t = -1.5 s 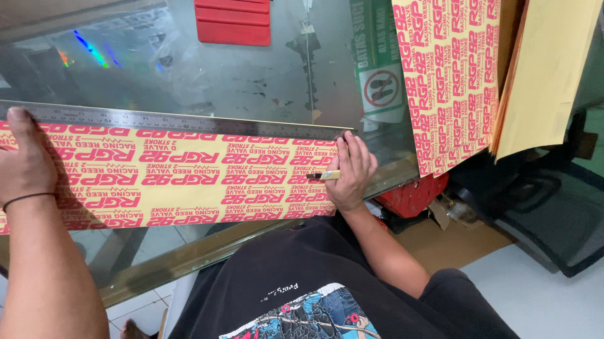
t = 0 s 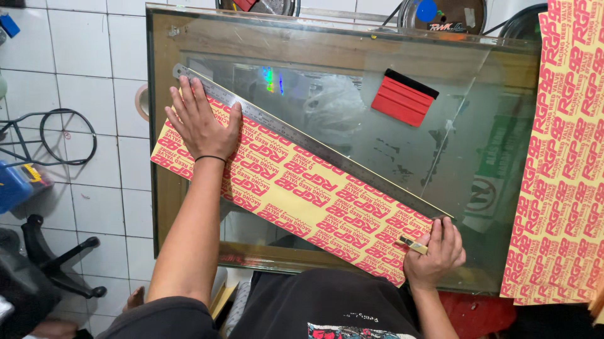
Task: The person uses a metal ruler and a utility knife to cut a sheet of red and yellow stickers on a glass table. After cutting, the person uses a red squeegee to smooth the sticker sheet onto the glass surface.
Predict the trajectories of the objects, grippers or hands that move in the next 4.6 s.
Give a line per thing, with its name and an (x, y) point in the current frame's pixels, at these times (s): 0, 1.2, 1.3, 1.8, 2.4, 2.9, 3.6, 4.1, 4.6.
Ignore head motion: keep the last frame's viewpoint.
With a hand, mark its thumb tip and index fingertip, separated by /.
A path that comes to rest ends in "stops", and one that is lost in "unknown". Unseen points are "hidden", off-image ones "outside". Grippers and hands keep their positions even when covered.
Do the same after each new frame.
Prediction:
metal ruler: (307, 143) (298, 142) (298, 142) (298, 142) (298, 142) (324, 149) stops
yellow utility knife: (415, 246) (214, 67) (210, 75) (216, 81) (295, 131) (292, 117) (288, 121) (287, 118) (335, 156)
left hand: (237, 103)/(194, 78) (242, 118)/(186, 79) (242, 121)/(185, 78) (227, 121)/(190, 79) (255, 118)/(188, 77) (331, 164)/(276, 131) (341, 168)/(280, 133) stops
right hand: (429, 234)/(436, 220) (224, 85)/(228, 75) (213, 78)/(224, 79) (222, 88)/(234, 93) (302, 136)/(315, 145) (301, 129)/(312, 130) (301, 125)/(315, 133) (301, 123)/(314, 130) (340, 163)/(353, 165)

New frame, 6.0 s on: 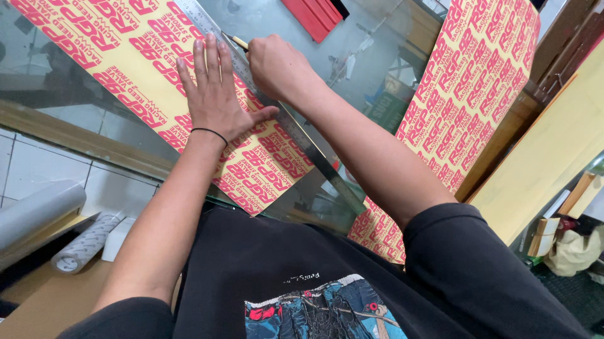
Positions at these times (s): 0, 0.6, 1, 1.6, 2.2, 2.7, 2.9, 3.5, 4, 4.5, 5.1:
metal ruler: (245, 71) (245, 71) (245, 71) (245, 71) (245, 71) (245, 71) (242, 68) (244, 63) (259, 59) (269, 47) (274, 55)
yellow utility knife: (242, 43) (248, 57) (292, 115) (293, 101) (323, 152) (350, 181) (347, 178) (248, 44) (252, 39) (264, 16) (242, 10)
red and yellow sticker sheet with blank patch: (175, 75) (175, 75) (175, 75) (175, 75) (175, 75) (175, 75) (175, 75) (148, 52) (143, 29) (140, 27) (118, 7)
left hand: (281, 110)/(222, 42) (266, 110)/(223, 43) (280, 110)/(224, 42) (307, 147)/(264, 91) (302, 144)/(264, 92) (304, 145)/(264, 92) (290, 143)/(255, 96) (234, 111)/(203, 65) (206, 105)/(194, 60) (186, 3)/outside outside
right hand: (249, 54)/(262, 66) (253, 69)/(265, 77) (294, 125)/(304, 129) (307, 116)/(308, 124) (327, 166)/(329, 163) (352, 195)/(353, 183) (335, 187)/(343, 177) (232, 68)/(260, 63) (235, 53)/(257, 45) (250, 41)/(265, 31) (216, 5)/outside

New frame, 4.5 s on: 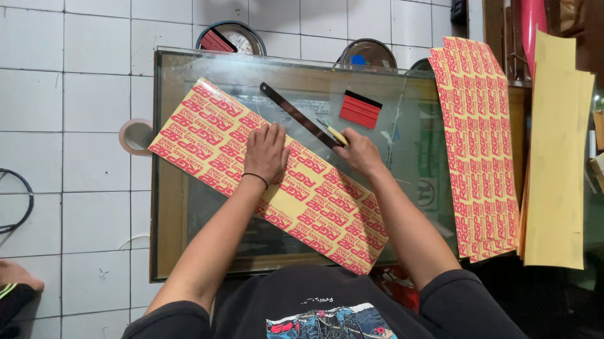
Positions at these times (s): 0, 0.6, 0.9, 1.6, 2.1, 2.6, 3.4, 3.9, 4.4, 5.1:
metal ruler: (342, 149) (359, 154) stops
yellow utility knife: (337, 135) (327, 138) (309, 102) (290, 14) (327, 34) (328, 110) (340, 182) (363, 171) (401, 215) (415, 213)
red and yellow sticker sheet with blank patch: (278, 176) (274, 171) (274, 171) (274, 171) (274, 171) (274, 171) (277, 173) (283, 208) (289, 213) (303, 217)
thin trimmed sticker strip: (257, 105) (259, 95) (274, 82) (278, 54) (283, 48) hidden hidden hidden hidden hidden
left hand: (290, 150)/(283, 129) (292, 128)/(287, 128) (285, 90)/(285, 89) (280, 63)/(281, 63) (252, 30)/(250, 30) (241, 18)/outside (289, 148)/(279, 138) (297, 185)/(278, 162) (315, 200)/(304, 180) (333, 203)/(312, 179)
right hand: (335, 151)/(339, 142) (313, 143)/(320, 126) (295, 110)/(297, 101) (275, 26)/(276, 30) (311, 41)/(319, 36) (316, 116)/(325, 114) (341, 186)/(338, 175) (362, 178)/(359, 165) (395, 219)/(398, 212) (400, 223)/(411, 214)

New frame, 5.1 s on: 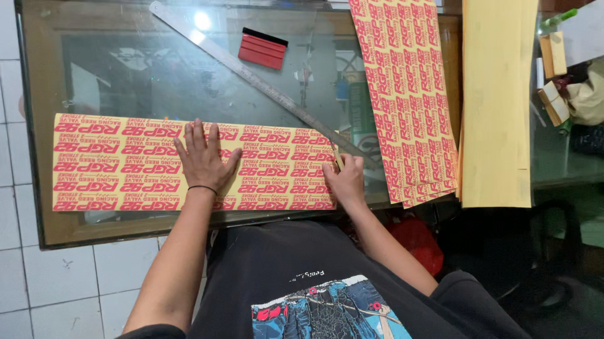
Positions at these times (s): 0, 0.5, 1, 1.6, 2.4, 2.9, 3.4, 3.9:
yellow utility knife: (338, 157) (323, 171) (306, 162) (323, 165) (333, 155) (338, 162) (386, 166) (444, 193)
red and yellow sticker sheet with blank patch: (198, 165) (184, 171) (163, 158) (187, 160) (183, 151) (180, 152) (237, 135) (319, 109)
left hand: (241, 151)/(214, 126) (225, 154)/(194, 128) (214, 143)/(207, 129) (72, 127)/(36, 118) (24, 126)/(32, 122) (18, 124)/(22, 119) (64, 100)/(57, 82) (196, 21)/(197, 13)
right hand: (322, 169)/(336, 159) (304, 173)/(323, 168) (272, 166)/(292, 157) (303, 167)/(310, 170) (318, 155)/(321, 161) (322, 163)/(323, 158) (368, 163)/(375, 162) (427, 188)/(430, 182)

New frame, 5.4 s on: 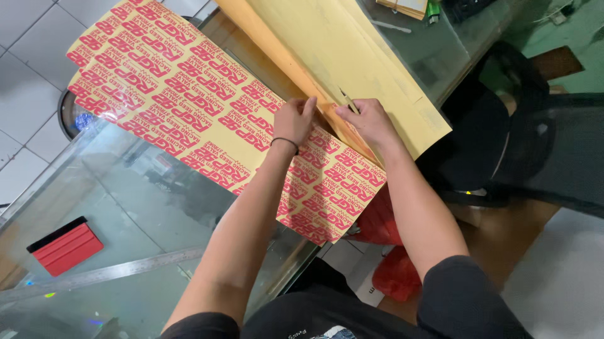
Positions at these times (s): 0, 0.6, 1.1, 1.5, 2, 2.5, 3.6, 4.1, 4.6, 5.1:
yellow utility knife: (351, 105) (374, 76) (321, 133) outside outside (131, 242) (134, 228) stops
red squeegee: (65, 246) (65, 246) (65, 246) (65, 246) (65, 246) (65, 246) (65, 246) outside outside outside
red and yellow sticker sheet: (354, 57) (319, 62) (263, 77) (97, 333) outside outside outside outside stops
left hand: (321, 103)/(309, 104) (338, 147)/(325, 143) (271, 141)/(287, 135) (53, 317)/(125, 235) outside outside outside outside outside outside
right hand: (339, 116)/(343, 124) (368, 75)/(372, 78) (323, 129)/(301, 118) outside outside (149, 235)/(140, 228) (141, 290)/(128, 260) (117, 279)/(97, 267) (79, 326)/(88, 303) (235, 331)/(245, 310)

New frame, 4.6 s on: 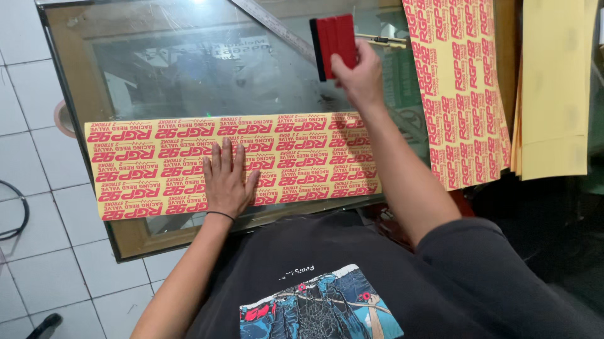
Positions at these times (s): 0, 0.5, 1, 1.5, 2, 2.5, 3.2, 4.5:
red squeegee: (334, 45) (380, 165) (276, 150) (388, 120) (324, 145) (323, 151) (429, 165) (283, 150)
left hand: (260, 170)/(242, 144) (252, 166)/(245, 143) (261, 154)/(255, 129) (264, 155)/(256, 131) (278, 139)/(275, 133) (264, 112)/(266, 119) (267, 155)/(264, 142) (282, 144)/(276, 149)
right hand: (326, 61)/(336, 55) (363, 170)/(376, 165) (288, 158)/(287, 139) (377, 139)/(381, 124) (338, 157)/(327, 133) (324, 164)/(323, 151) (417, 165)/(433, 165) (310, 159)/(301, 140)

